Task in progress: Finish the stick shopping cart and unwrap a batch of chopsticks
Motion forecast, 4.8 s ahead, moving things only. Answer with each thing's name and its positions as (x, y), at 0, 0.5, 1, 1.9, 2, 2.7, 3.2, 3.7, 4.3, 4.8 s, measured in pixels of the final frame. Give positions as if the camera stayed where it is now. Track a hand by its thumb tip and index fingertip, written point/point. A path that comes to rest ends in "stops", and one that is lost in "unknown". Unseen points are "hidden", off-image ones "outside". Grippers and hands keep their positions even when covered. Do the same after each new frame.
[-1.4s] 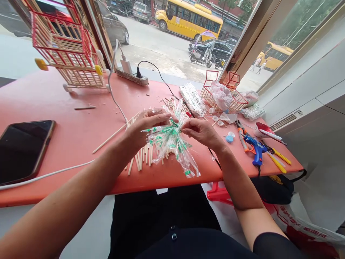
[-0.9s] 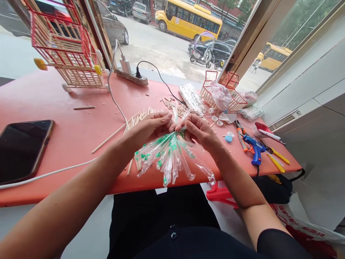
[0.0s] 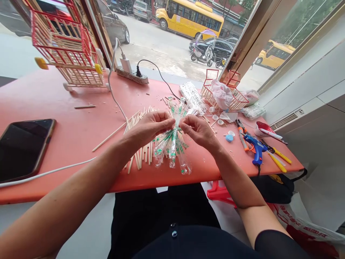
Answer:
bundle of clear and green plastic wrappers: (174, 138) (177, 147) (178, 147) (179, 145) (179, 146) (180, 143) (182, 143) (182, 144) (179, 125) (178, 133)
left hand: (181, 120)/(171, 126) (189, 133)/(175, 132) (186, 132)/(176, 128) (180, 133)/(177, 131) (181, 136)/(178, 132) (176, 127)/(175, 132) (179, 127)/(175, 132) (176, 131)/(178, 133) (172, 126)/(179, 124) (170, 131)/(176, 129)
right hand: (179, 124)/(184, 130) (178, 122)/(178, 125) (177, 127)/(177, 125) (177, 129)/(175, 129) (178, 129)/(175, 130) (175, 132)/(177, 132) (181, 128)/(179, 126) (177, 123)/(182, 131) (194, 109)/(194, 124) (185, 116)/(187, 132)

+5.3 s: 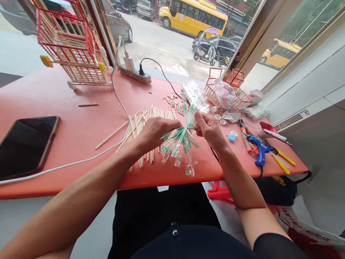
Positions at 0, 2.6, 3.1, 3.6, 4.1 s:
bundle of clear and green plastic wrappers: (183, 134) hidden (61, 15) stops
right hand: (194, 109)/(199, 124) (179, 132)/(176, 119) (177, 134)/(172, 129) (186, 127)/(185, 127) (162, 145)/(164, 142)

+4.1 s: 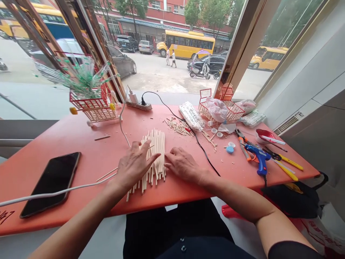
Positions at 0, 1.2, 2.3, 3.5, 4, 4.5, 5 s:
pile of wooden chopsticks: (150, 160) (134, 158) (136, 151) stops
small bunch of wooden chopsticks: hidden hidden (175, 149) (194, 163) (190, 161) (195, 166) (192, 165)
single wooden chopstick: hidden hidden hidden (155, 150) (151, 149) (150, 148) (149, 145)
left hand: (156, 152)/(149, 142) (147, 156)/(149, 156) (165, 149)/(164, 153) (163, 151)/(169, 158) (158, 152)/(159, 157) (156, 150)/(161, 153) (156, 147)/(161, 149)
right hand: (164, 164)/(166, 161) (184, 136)/(182, 142) (183, 150)/(185, 153) (224, 175)/(217, 181) (220, 177)/(216, 183) (217, 179)/(218, 186) (216, 179)/(215, 187)

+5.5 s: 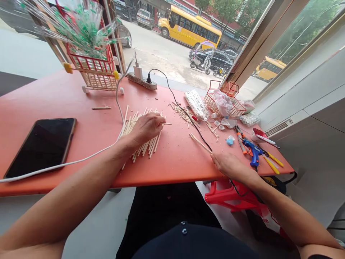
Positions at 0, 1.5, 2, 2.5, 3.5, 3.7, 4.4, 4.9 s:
small bunch of wooden chopsticks: (201, 144) (198, 163) (198, 169) (194, 167) (203, 102) (187, 109) (184, 128) (184, 133)
single wooden chopstick: (151, 122) (150, 120) (149, 120) (147, 120) (174, 112) (181, 110) (179, 118) hidden
right hand: (217, 162)/(214, 165) (222, 181)/(221, 186) (221, 185)/(221, 191) (221, 185)/(218, 191) (225, 101)/(215, 103) (198, 119)/(195, 117) (181, 119)/(181, 127) (183, 124)/(179, 130)

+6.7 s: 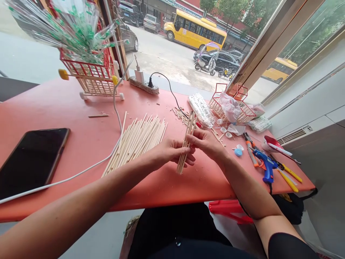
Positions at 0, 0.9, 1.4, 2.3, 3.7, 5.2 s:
small bunch of wooden chopsticks: (187, 142) (186, 146) (186, 142) (187, 144) (183, 134) (183, 140)
left hand: (198, 150)/(194, 154) (198, 153)/(193, 157) (197, 144)/(190, 151) (167, 130)/(159, 138) (191, 142)/(183, 145) (191, 146)/(181, 148)
right hand: (184, 137)/(189, 143) (188, 133)/(184, 137) (191, 129)/(189, 138) (190, 128)/(188, 135) (247, 146)/(246, 138) (288, 166)/(285, 166)

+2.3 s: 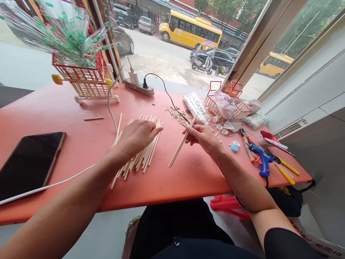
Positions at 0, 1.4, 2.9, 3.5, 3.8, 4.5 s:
small bunch of wooden chopsticks: (182, 142) (177, 132) (178, 137) stops
left hand: (162, 129)/(155, 137) (185, 139)/(178, 143) (185, 144)/(177, 146) stops
right hand: (184, 125)/(183, 133) (242, 141)/(241, 133) (285, 160)/(282, 159) (286, 145)/(282, 146) (284, 145)/(279, 145) (283, 149)/(279, 147)

